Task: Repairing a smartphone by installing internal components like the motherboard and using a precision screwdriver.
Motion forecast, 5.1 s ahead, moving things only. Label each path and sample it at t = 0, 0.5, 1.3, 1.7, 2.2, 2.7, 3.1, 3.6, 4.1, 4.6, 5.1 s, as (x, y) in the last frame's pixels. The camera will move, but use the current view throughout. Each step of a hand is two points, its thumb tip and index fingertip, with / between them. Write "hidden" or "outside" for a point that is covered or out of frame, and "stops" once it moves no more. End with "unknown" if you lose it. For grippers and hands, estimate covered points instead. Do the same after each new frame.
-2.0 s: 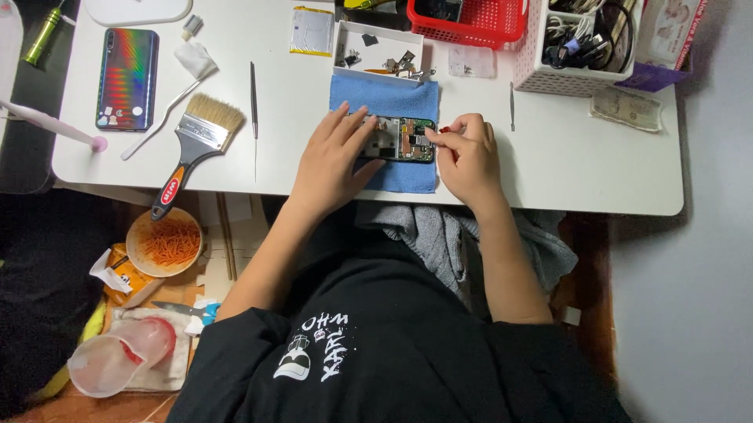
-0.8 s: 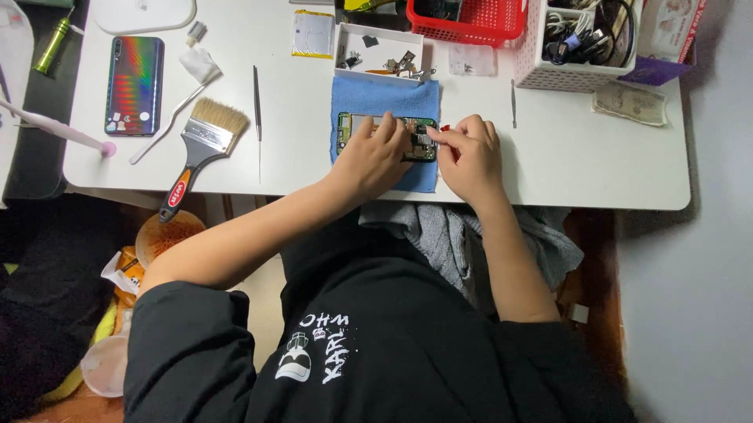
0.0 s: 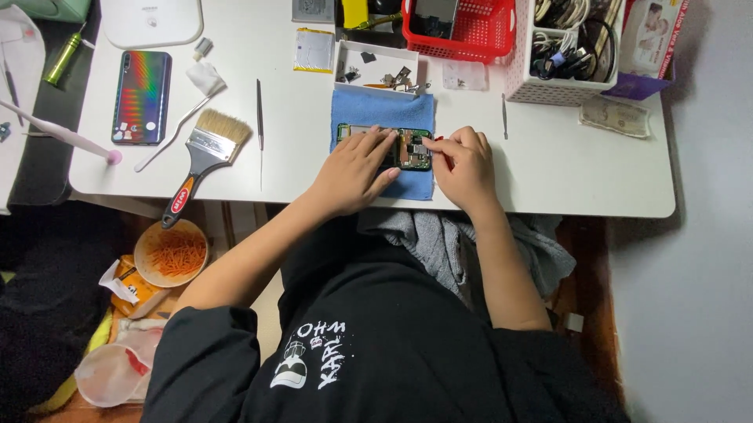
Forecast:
opened smartphone chassis: (385, 147) (385, 147) (386, 147) (387, 148) (386, 148) (387, 150) (390, 156) (385, 128) (390, 151) (385, 148) (381, 150)
red precision screwdriver: (440, 140) (438, 140) (438, 139) (438, 144) (439, 143) (439, 143) (442, 144) (439, 145) (437, 145) (438, 156) (441, 154)
left hand: (399, 172)/(394, 134) (415, 175)/(398, 136) (399, 158)/(393, 137) (366, 164)/(360, 123) (363, 173)/(361, 123) (365, 168)/(360, 128) (372, 147)/(372, 138) (357, 127)/(357, 130) (389, 179)/(396, 157) (390, 195)/(372, 150) (358, 169)/(350, 131)
right hand: (439, 153)/(426, 150) (438, 152)/(427, 150) (438, 152)/(426, 149) (442, 152)/(430, 136) (445, 149)/(442, 132) (444, 148)/(441, 136) (444, 149)/(441, 138) (444, 149)/(440, 134) (443, 147)/(440, 136) (427, 157)/(419, 136) (418, 166)/(420, 140)

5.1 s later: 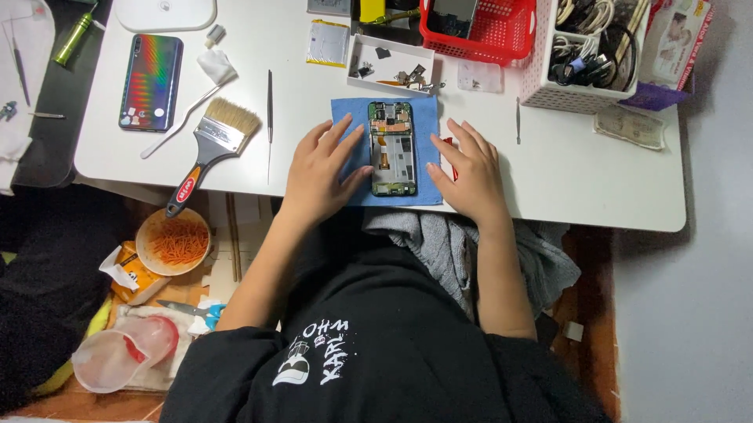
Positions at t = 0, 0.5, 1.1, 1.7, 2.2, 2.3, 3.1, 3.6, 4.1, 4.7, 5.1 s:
left hand: (368, 166)/(362, 128) (362, 173)/(345, 130) (362, 173)/(345, 128) (394, 138)/(382, 109) (385, 150)/(371, 107) (374, 158)/(353, 111) (355, 159)/(344, 131) stops

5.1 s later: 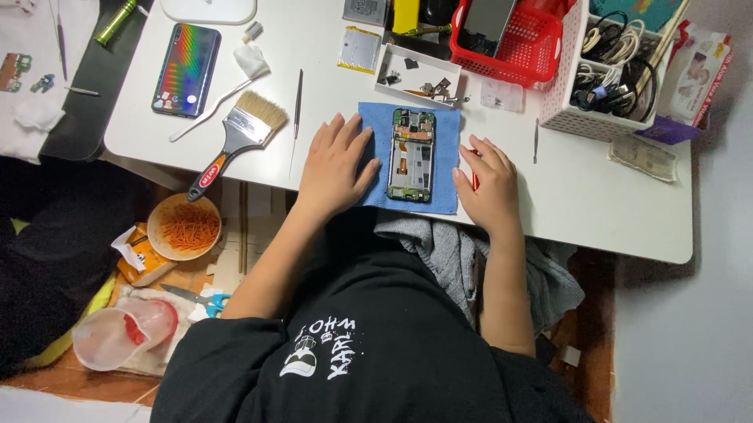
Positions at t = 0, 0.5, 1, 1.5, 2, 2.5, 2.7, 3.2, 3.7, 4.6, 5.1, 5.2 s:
left hand: (378, 161)/(369, 133) (378, 160)/(369, 132) (378, 162)/(369, 132) (399, 146)/(389, 112) (411, 146)/(403, 125) (398, 158)/(390, 120) (389, 165)/(383, 133) (390, 163)/(383, 133) (390, 163)/(384, 133) (390, 162)/(384, 132) (414, 146)/(404, 113) (414, 148)/(403, 116)

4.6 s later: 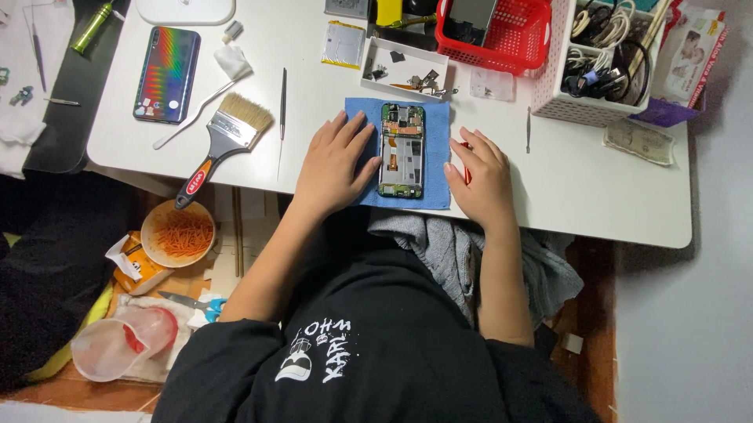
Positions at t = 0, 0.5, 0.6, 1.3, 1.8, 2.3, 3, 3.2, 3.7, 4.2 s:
left hand: (379, 160)/(371, 129) (403, 142)/(392, 109) (403, 144)/(391, 111) (384, 151)/(372, 116) stops

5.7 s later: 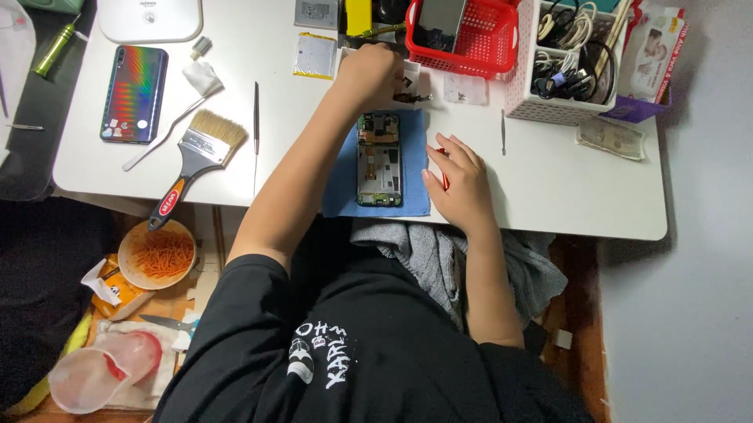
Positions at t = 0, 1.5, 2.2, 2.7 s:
red precision screwdriver: (445, 169) (467, 153) (459, 150) (457, 150)
left hand: (392, 81)/(393, 82) (394, 58)/(391, 57) (387, 51)/(398, 55) (395, 34)/(399, 24)
right hand: (427, 172)/(427, 147) (462, 157)/(471, 139) (458, 157)/(464, 140) (457, 156)/(461, 142)

